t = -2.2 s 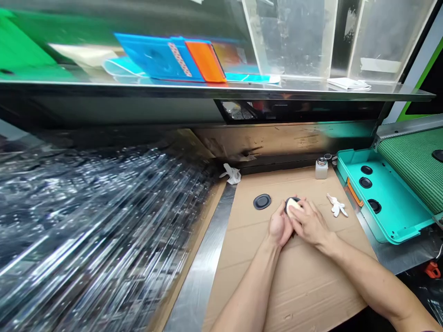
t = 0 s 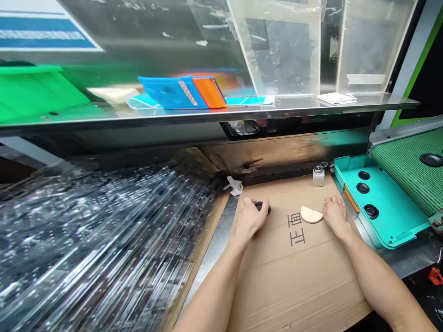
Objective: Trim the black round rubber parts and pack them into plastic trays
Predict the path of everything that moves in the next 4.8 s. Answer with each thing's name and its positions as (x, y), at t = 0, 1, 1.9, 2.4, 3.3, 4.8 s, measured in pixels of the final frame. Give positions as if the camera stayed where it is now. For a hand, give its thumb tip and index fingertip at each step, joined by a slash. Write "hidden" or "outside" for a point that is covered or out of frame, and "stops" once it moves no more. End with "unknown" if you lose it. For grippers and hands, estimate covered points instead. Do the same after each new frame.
black round rubber part: (371, 211) (371, 211) (374, 212) (333, 201) (288, 217) (286, 216)
cream half-round sponge: (311, 215) (311, 215) (311, 215) (311, 215) (297, 210) (306, 212)
small white cloth: (335, 214) (335, 214) (335, 214) (335, 214) (335, 214) (316, 201)

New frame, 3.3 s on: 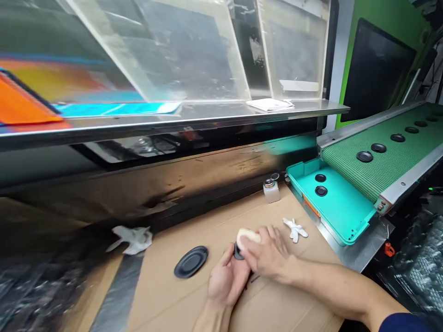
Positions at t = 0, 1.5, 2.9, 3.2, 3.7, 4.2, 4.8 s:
black round rubber part: (239, 250) (231, 252) (258, 264) (237, 260) (231, 252) (239, 256) (235, 249)
cream half-round sponge: (248, 238) (260, 238) (260, 238) (260, 238) (261, 234) (242, 245) (261, 232)
small white cloth: (296, 230) (274, 218) (258, 249) (276, 225) (297, 226) stops
left hand: (238, 245)/(248, 228) (224, 245)/(245, 237) (255, 239)/(270, 257) (233, 247)/(255, 247) (217, 244)/(235, 232) (238, 241)/(250, 232) (256, 247)/(208, 241)
right hand: (241, 256)/(242, 243) (275, 220)/(272, 220) (261, 250)/(263, 254) (274, 228)/(276, 229) (259, 242)/(261, 221) (248, 247)/(247, 238) (266, 233)/(265, 229)

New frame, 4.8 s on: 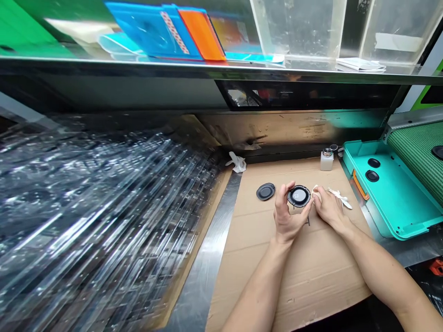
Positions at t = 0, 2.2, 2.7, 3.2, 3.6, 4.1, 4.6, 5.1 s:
black round rubber part: (299, 196) (262, 191) stops
black round rubber part: (439, 152) (421, 155) (304, 196) (301, 194) (301, 196) (302, 199) (299, 201) (303, 202)
cream half-round sponge: (315, 192) hidden (313, 192) (309, 183) (317, 190) (307, 204) (302, 201) (310, 194)
left hand: (312, 201)/(282, 182) (404, 153)/(385, 154) (295, 191)/(303, 188) (296, 191)/(302, 187) (295, 190)/(301, 189) (295, 189)/(306, 187) (294, 191)/(305, 186) (296, 194)/(307, 191)

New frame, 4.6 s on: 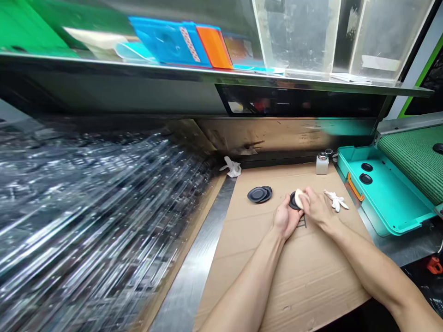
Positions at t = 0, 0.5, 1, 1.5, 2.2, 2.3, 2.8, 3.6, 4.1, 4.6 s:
black round rubber part: (296, 200) (299, 201) (281, 198) (295, 206) (302, 214) (302, 215) (299, 215) (292, 200) (285, 194) (289, 194)
cream half-round sponge: (299, 197) (307, 190) (305, 205) (305, 205) hidden hidden hidden (299, 194) (306, 194) (306, 196)
small white cloth: (336, 201) (336, 201) (336, 201) (304, 198) (302, 202) (303, 202) (300, 202) (337, 210) stops
left hand: (290, 193)/(301, 188) (291, 196)/(303, 192) (269, 191)/(282, 187) (290, 193)/(304, 202) (300, 196)/(308, 220) (300, 196)/(308, 220) (295, 194)/(307, 214) (282, 192)/(294, 190) (292, 192)/(288, 186) (302, 199)/(271, 177)
right hand: (301, 196)/(303, 193) (304, 195)/(307, 195) (312, 191)/(315, 193) (304, 200)/(300, 198) (305, 207)/(308, 214) (305, 206)/(307, 212) (307, 205)/(308, 211) (299, 200)/(299, 189) (301, 202)/(301, 197) (304, 200)/(304, 194)

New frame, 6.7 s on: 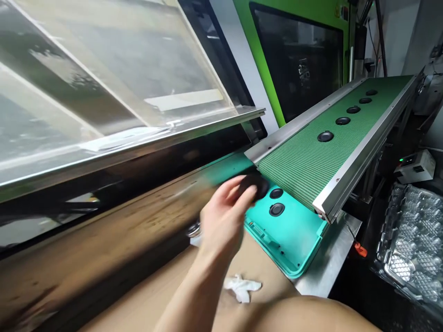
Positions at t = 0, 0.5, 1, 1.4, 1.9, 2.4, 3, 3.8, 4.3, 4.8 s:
black round rubber part: (254, 185) outside outside outside outside outside outside outside outside outside
cream half-round sponge: hidden (151, 325) outside (151, 316) outside outside outside stops
small white cloth: (242, 287) (242, 287) (242, 287) (242, 287) (242, 287) (242, 287) outside outside outside (206, 323)
left hand: (256, 188)/(248, 178) outside/(150, 330) (147, 330)/(163, 312) (152, 325)/(170, 304) (153, 321)/(181, 295) outside/(128, 331) outside/(161, 318) (154, 331)/outside (159, 329)/outside outside/(175, 322)

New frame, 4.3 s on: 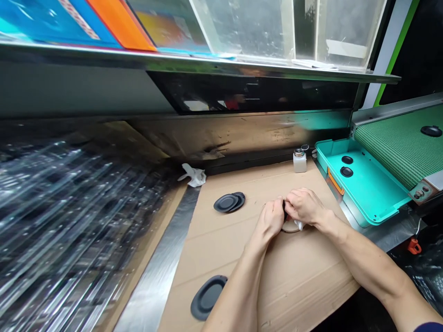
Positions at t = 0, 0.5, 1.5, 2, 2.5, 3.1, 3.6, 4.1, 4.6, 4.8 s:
small white cloth: (298, 223) (302, 213) (300, 166) (299, 147) (299, 150) (302, 140) (287, 198) hidden hidden hidden
left hand: (282, 198)/(286, 217) (271, 197)/(286, 201) (272, 194)/(291, 206) (277, 191)/(295, 205) (278, 190)/(296, 204) (273, 189)/(294, 204) (274, 195)/(292, 205) (276, 194)/(294, 207) (280, 196)/(294, 211) (281, 198)/(293, 212)
right hand: (287, 203)/(288, 206) (295, 195)/(294, 197) (285, 198)/(282, 199) (301, 147)/(301, 148) (301, 150)/(302, 149) (302, 134)/(302, 140) (287, 199)/(285, 202) (288, 203)/(290, 208) stops

